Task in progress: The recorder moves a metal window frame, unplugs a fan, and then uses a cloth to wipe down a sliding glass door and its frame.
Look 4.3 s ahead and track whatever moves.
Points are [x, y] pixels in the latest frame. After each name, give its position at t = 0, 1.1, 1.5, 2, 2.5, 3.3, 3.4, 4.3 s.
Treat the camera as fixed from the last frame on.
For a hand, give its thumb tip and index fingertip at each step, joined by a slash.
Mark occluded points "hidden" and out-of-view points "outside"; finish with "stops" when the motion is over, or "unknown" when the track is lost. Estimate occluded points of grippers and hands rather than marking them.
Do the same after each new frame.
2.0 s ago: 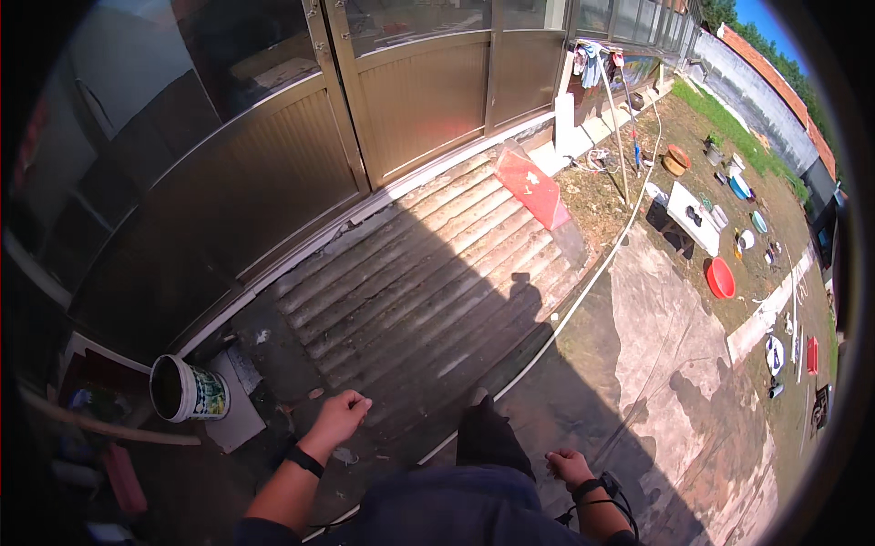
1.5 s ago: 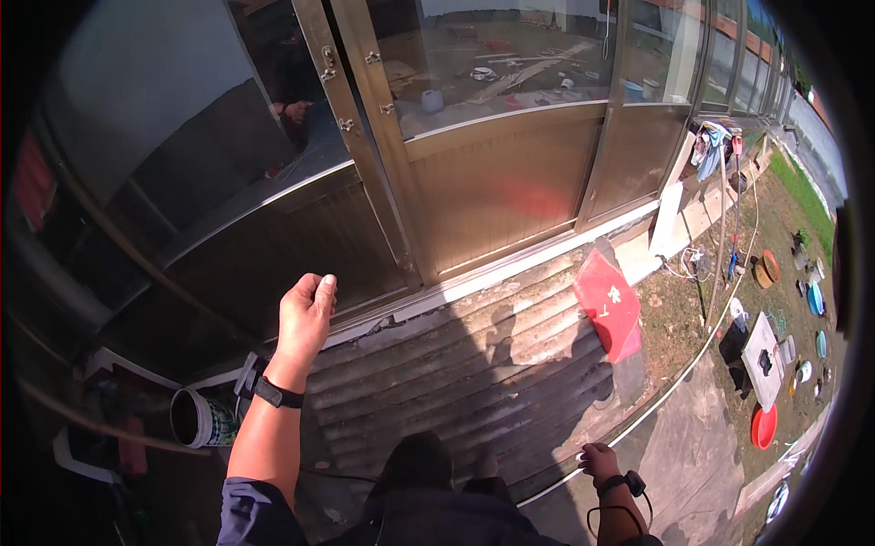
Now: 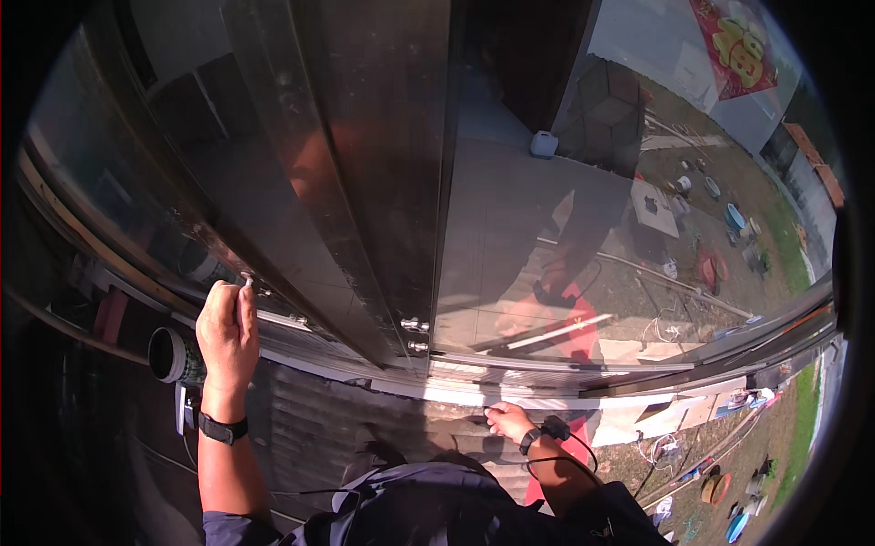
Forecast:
bronze metal-framed glass door: [171, 232] [125, 285] [128, 310] [112, 279] [98, 297] [96, 324] [96, 321] [148, 377]
left hand: [247, 290]/[242, 302] [138, 288]/[143, 299] [208, 331]/[205, 334] [208, 309]/[206, 309] [198, 298]/[191, 307] [185, 300]/[183, 314] [184, 299]/[184, 313] [283, 376]/[273, 387]
right hand: [486, 413]/[486, 414] [353, 302]/[355, 305] [389, 251]/[392, 259] [372, 182]/[375, 190] [323, 149]/[326, 156] [301, 140]/[305, 145] [304, 139]/[308, 145] [323, 139]/[327, 145]

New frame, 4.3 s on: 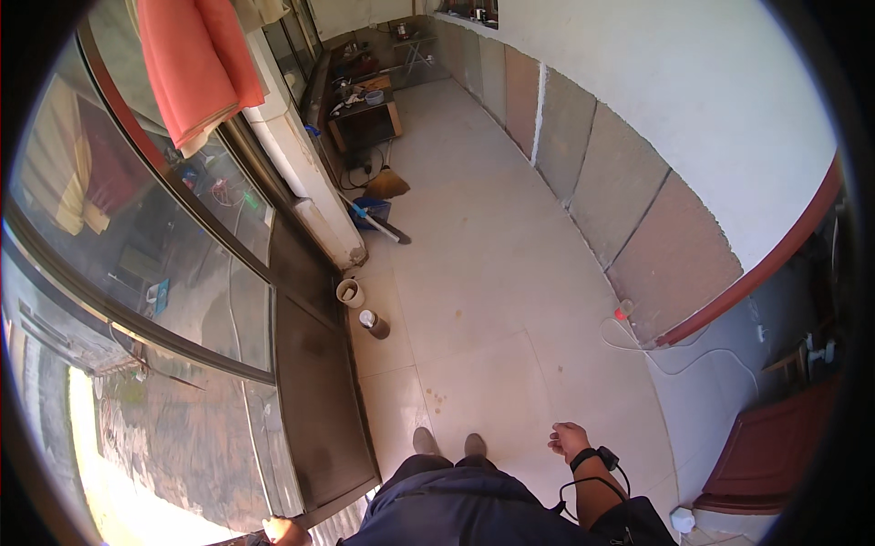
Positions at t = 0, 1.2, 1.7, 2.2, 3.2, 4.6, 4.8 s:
bronze metal-framed glass door: [219, 423] [341, 405] hidden hidden hidden hidden hidden
left hand: [303, 532]/[293, 522] [382, 454]/[376, 444] [531, 410]/[522, 400] [690, 348]/[683, 342] [767, 300]/[762, 297] [756, 278]/[753, 277] [755, 277]/[751, 276]
right hand: [555, 425]/[553, 428] [594, 469]/[588, 471] [672, 500]/[666, 501] [716, 491]/[709, 493] [793, 370]/[788, 374] [761, 330]/[760, 333] [758, 334]/[756, 338]

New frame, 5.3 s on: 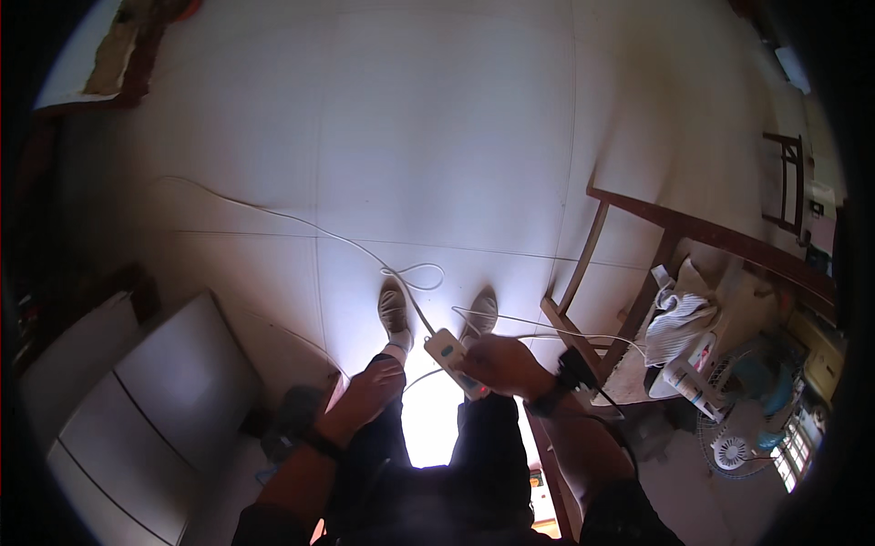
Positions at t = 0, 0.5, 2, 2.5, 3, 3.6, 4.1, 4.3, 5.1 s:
white power strip with long cord: [455, 362] [482, 459] [406, 459] [405, 475] [389, 453] [405, 447] [375, 450] [364, 443] outside
white ribbed cloth: [680, 317] [680, 317] [680, 317] [680, 317] [671, 295] [719, 325] hidden hidden hidden
fan plug with thin white cord: [505, 315] [505, 445] [554, 373] [568, 227] stops
left hand: [393, 382]/[396, 369] [432, 406]/[489, 402] [422, 433]/[422, 419] [414, 441]/[415, 440] [393, 429]/[391, 423] [421, 446]/[410, 441] [412, 453]/[394, 423] [397, 454]/[390, 441] outside
right hand: [461, 368]/[472, 364] [517, 472]/[506, 467] [620, 444]/[608, 439] [669, 320]/[676, 304] [661, 299]/[677, 293] [712, 331]/[708, 323] unknown

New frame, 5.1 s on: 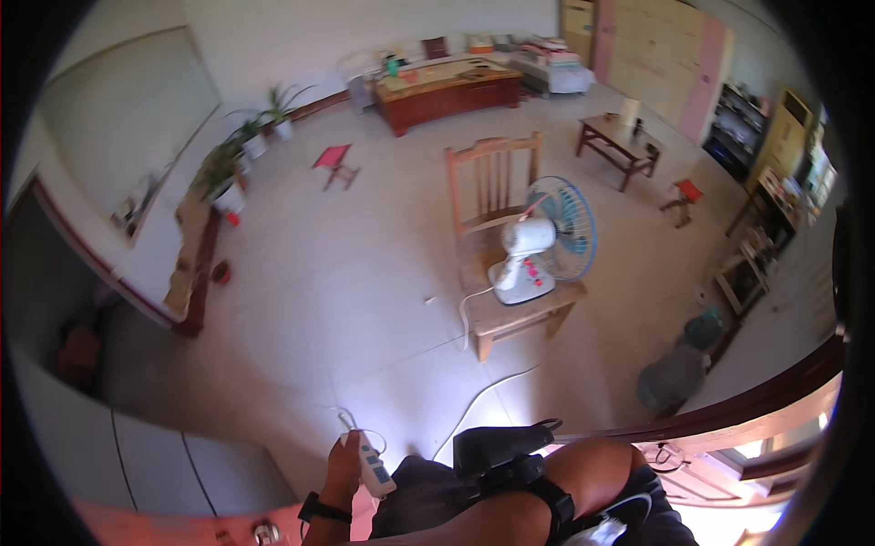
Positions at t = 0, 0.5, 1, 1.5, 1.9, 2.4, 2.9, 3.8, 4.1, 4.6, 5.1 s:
white power strip with long cord: [372, 467] outside outside outside outside hidden hidden hidden hidden hidden hidden
white ribbed cloth: [595, 534] outside outside outside hidden hidden hidden hidden hidden hidden hidden
left hand: [356, 432]/[367, 440] outside outside outside outside unknown

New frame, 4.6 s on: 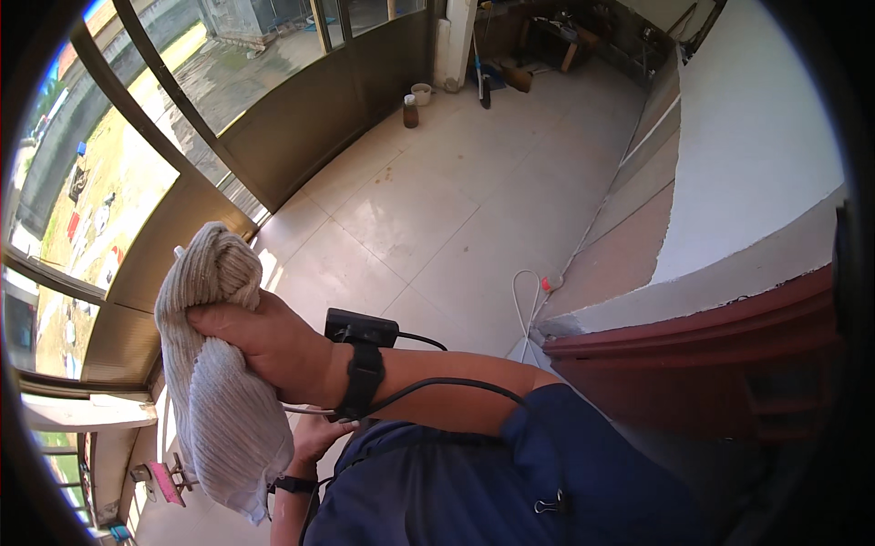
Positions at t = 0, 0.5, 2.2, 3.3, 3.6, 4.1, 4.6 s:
white power strip with long cord: hidden hidden [102, 296] [303, 227] [231, 176] [253, 113] [433, 86]
white ribbed cloth: [216, 362] [195, 229] [478, 392] [318, 271] [417, 271] [480, 233] [400, 93]
left hand: [355, 424]/[350, 400] [353, 356]/[358, 347] [42, 277]/[47, 282] [210, 177]/[220, 180] [129, 144]/[136, 146] [207, 92]/[209, 97] [391, 95]/[387, 99]
right hand: [197, 310]/[178, 307] [203, 168]/[187, 173] [460, 379]/[473, 372] [312, 269]/[314, 265] [412, 267]/[416, 264] [484, 218]/[484, 223] [405, 84]/[404, 88]

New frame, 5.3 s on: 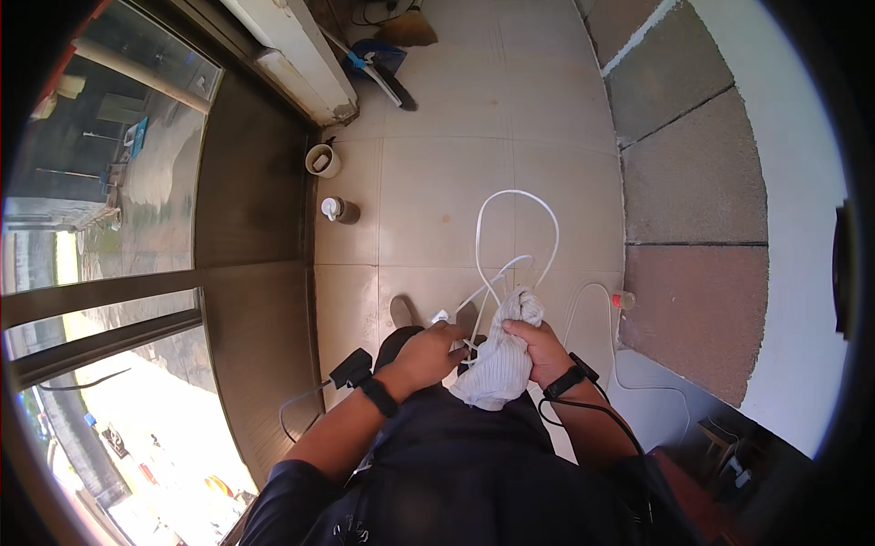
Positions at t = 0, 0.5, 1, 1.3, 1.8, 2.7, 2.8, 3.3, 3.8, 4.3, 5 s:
bronze metal-framed glass door: [185, 409] [185, 409] [185, 409] [185, 409] [185, 409] [185, 409] [185, 409] [185, 409] [154, 389] [124, 350] [112, 276]
white power strip with long cord: [443, 319] [456, 258] [440, 267] [429, 267] [437, 251] [341, 378] [322, 419] [272, 532] outside [283, 539] [257, 513]
white ribbed cloth: [500, 355] [492, 341] [486, 328] [487, 327] [496, 320] [405, 377] [362, 416] [289, 533] [281, 545] [271, 530] [250, 505]
clear tea bottle with white lid: [340, 210] [340, 210] [340, 213] [337, 212] [331, 244] [290, 461] [301, 491] outside outside outside outside
left hand: [461, 349]/[457, 335] [334, 235]/[333, 238] [336, 234]/[335, 239] [331, 232]/[336, 234] [329, 256]/[334, 257] [293, 475]/[297, 465] [304, 501]/[307, 491] outside outside outside outside
right hand: [509, 325]/[502, 315] [498, 322]/[499, 317] [494, 314]/[498, 309] [493, 313]/[496, 308] [500, 303]/[501, 295] [400, 378]/[383, 362] [363, 416]/[344, 405] [281, 527]/[273, 525] [267, 539]/[263, 535] [256, 526]/[247, 521] [242, 502]/[235, 495]

